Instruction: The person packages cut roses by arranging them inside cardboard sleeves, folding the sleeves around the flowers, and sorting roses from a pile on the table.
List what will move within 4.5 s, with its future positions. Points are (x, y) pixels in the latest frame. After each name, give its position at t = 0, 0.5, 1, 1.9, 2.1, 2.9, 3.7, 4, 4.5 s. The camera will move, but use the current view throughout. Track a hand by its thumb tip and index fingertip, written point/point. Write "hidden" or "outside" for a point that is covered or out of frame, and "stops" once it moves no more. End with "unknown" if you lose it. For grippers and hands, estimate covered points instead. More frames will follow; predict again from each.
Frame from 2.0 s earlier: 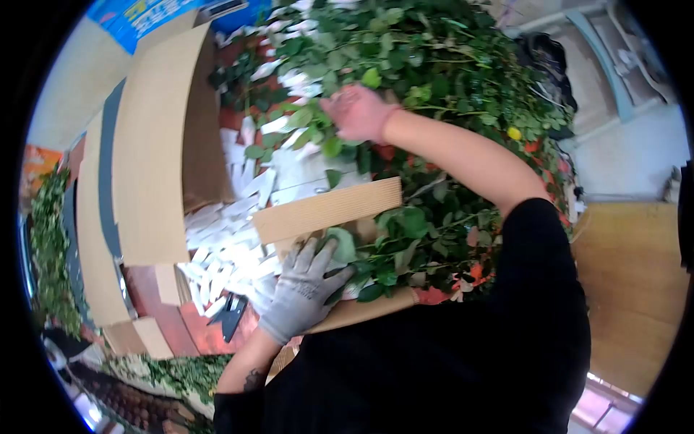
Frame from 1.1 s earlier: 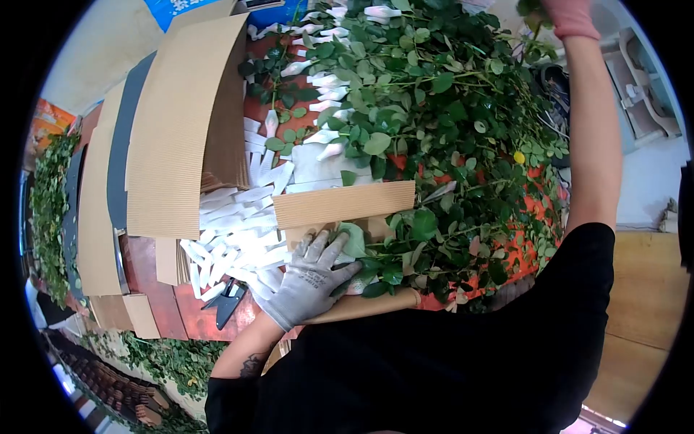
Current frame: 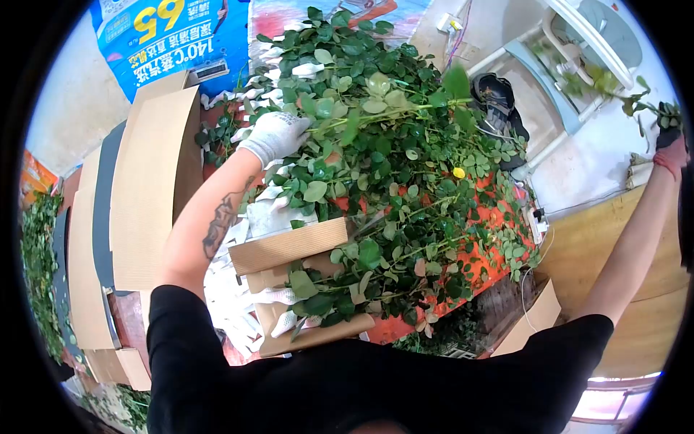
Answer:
long-stemmed rose: (564, 87) (307, 156) (310, 166) hidden hidden hidden hidden hidden hidden
long-stemmed rose: hidden hidden hidden (345, 309) (345, 309) (358, 306) (333, 312) stops
long-stemmed rose: hidden (342, 281) (342, 281) (328, 281) stops
white foam net bud cover: hidden hidden hidden (306, 319) (306, 319) (315, 320) (289, 325) (231, 327) hidden
left hand: (304, 136)/(304, 127) (295, 147)/(295, 115) (218, 239)/(217, 228) (264, 296)/(262, 282) (268, 290)/(268, 273) (270, 304)/(274, 288) (274, 333)/(271, 327) (231, 333)/(228, 322) (294, 354)/(291, 333)

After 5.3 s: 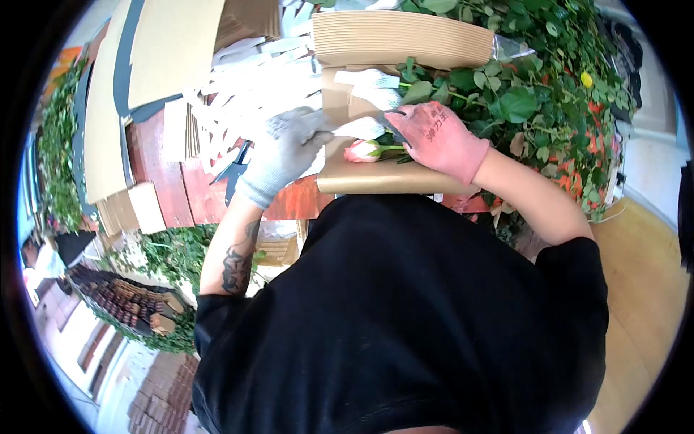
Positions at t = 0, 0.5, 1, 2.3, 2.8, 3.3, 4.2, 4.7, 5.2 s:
long-stemmed rose: (447, 102) (447, 102) (439, 105) (434, 112) (434, 114) (433, 113) hidden hidden hidden
white foam net bud cover: (380, 98) (380, 98) (380, 98) (356, 112) (365, 110) hidden hidden hidden hidden
left hand: (332, 136)/(332, 126) (351, 137)/(371, 121) (373, 156)/(372, 135) (329, 123)/(325, 118) (339, 121)/(336, 107) (385, 174)/(381, 134) (373, 149)/(370, 116) (371, 157)/(366, 121) (382, 175)/(373, 131)
right hand: (407, 136)/(390, 116) (404, 135)/(395, 124) (406, 149)/(401, 128) (402, 116)/(383, 95) (411, 121)/(391, 98) (412, 112)/(391, 101) (420, 133)/(397, 101) outside unknown

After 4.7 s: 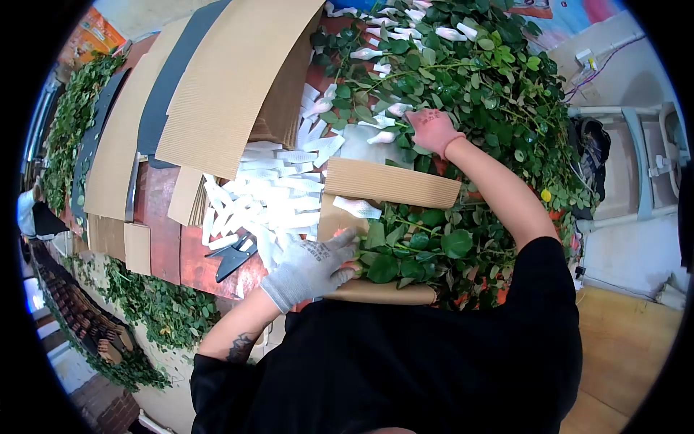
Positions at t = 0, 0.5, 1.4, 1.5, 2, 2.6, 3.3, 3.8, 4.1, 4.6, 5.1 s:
long-stemmed rose: (461, 122) (659, 150) (452, 239) (495, 230) (450, 131) hidden hidden hidden hidden hidden hidden
long-stemmed rose: hidden hidden hidden hidden hidden (476, 9) (419, 234) (416, 227) (410, 230) stops
white foam net bud cover: hidden hidden hidden hidden hidden outside (355, 220) (350, 220) (348, 219) (347, 217) (327, 212)
left hand: (352, 275)/(352, 246) (359, 290)/(356, 255) (356, 285)/(353, 256) (358, 286)/(353, 258) (354, 285)/(349, 258) (357, 284)/(349, 263) (357, 284)/(348, 268) (356, 281)/(350, 261) (356, 280)/(353, 257) (346, 259)/(355, 240) (298, 213)/(302, 204)

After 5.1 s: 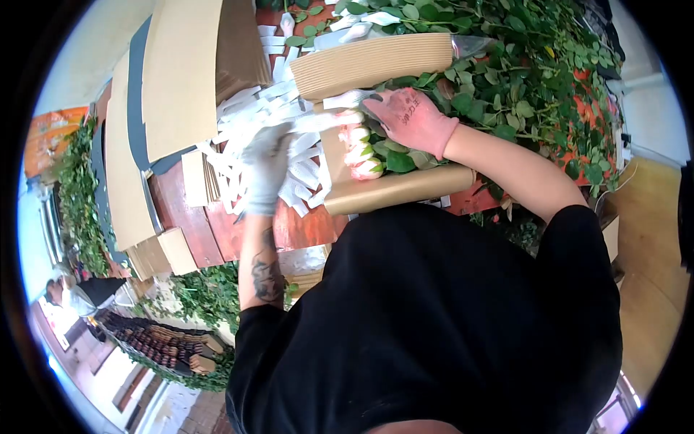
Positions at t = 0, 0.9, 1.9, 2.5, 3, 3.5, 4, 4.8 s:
long-stemmed rose: hidden (429, 94) (515, 19) (415, 87) (412, 94) stops
white foam net bud cover: (347, 100) hidden (392, 3) (334, 101) (333, 105) (336, 104) hidden hidden
left hand: (289, 135)/(290, 125) (376, 166)/(361, 127) (373, 166)/(357, 127) (364, 157)/(355, 125) (364, 154)/(359, 122) (318, 117)/(315, 110) (333, 135)/(346, 112) (340, 140)/(355, 120)
right hand: (386, 123)/(371, 105) (381, 107)/(360, 78) (500, 42)/(468, 1) (375, 103)/(358, 92) (376, 108)/(359, 101) (383, 106)/(363, 97) (385, 112)/(361, 98) (400, 102)/(399, 95)

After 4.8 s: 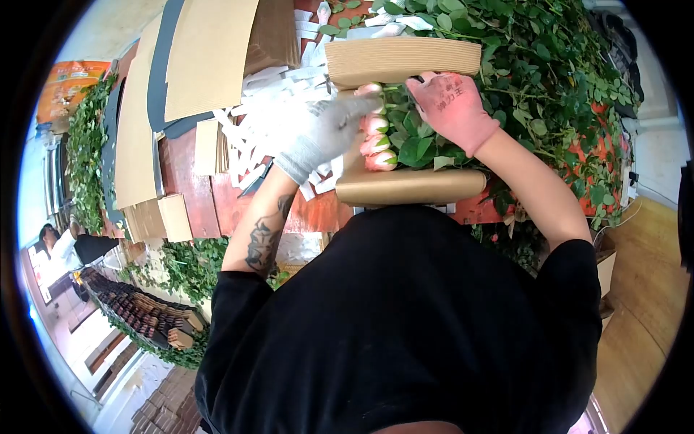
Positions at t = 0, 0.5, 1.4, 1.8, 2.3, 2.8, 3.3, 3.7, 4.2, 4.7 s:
corrugated cardboard sleeve: (403, 78) (403, 78) (403, 78) (403, 78) (403, 78) (403, 78) (400, 172) (395, 181) (409, 127) (393, 112)
long-stemmed rose: (434, 158) (434, 158) (434, 158) (434, 158) (432, 159) (428, 155) (410, 172) hidden hidden hidden
left hand: (361, 127)/(377, 111) (361, 120)/(382, 103) (376, 125)/(380, 107) (373, 129)/(378, 112) (378, 142)/(380, 112) (370, 141)/(378, 113) (349, 228)/(350, 226) (298, 200)/(317, 207) (350, 101)/(338, 84) (397, 192)/(400, 185)
right hand: (424, 101)/(424, 94) (410, 105)/(410, 102) (439, 102)/(437, 83) (404, 142)/(406, 137) (396, 158)/(404, 143) (390, 160)/(397, 137) (446, 148)/(436, 102) (452, 229)/(434, 189) (428, 144)/(408, 111) (423, 149)/(400, 109)

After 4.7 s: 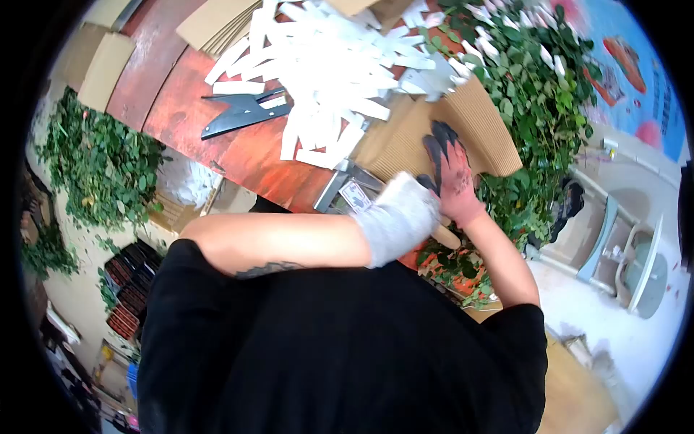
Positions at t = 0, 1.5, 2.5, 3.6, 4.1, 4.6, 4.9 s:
corrugated cardboard sleeve: (425, 146) (437, 151) (434, 151) (430, 168) (458, 183) stops
small cardboard insert: (211, 20) hidden hidden (224, 3) (404, 84) (449, 142) (478, 188)
left hand: (410, 222)/(414, 217) (414, 226)/(420, 217) (404, 225)/(417, 219) (220, 31)/outside (386, 114)/(388, 90) (410, 116)/(395, 119) (418, 119)/(399, 129)
right hand: (422, 190)/(434, 151) (400, 167)/(412, 127) (403, 170)/(419, 126) (425, 170)/(441, 138) (449, 169)/(453, 137) (476, 153)/(466, 130) (495, 188)/(481, 182)

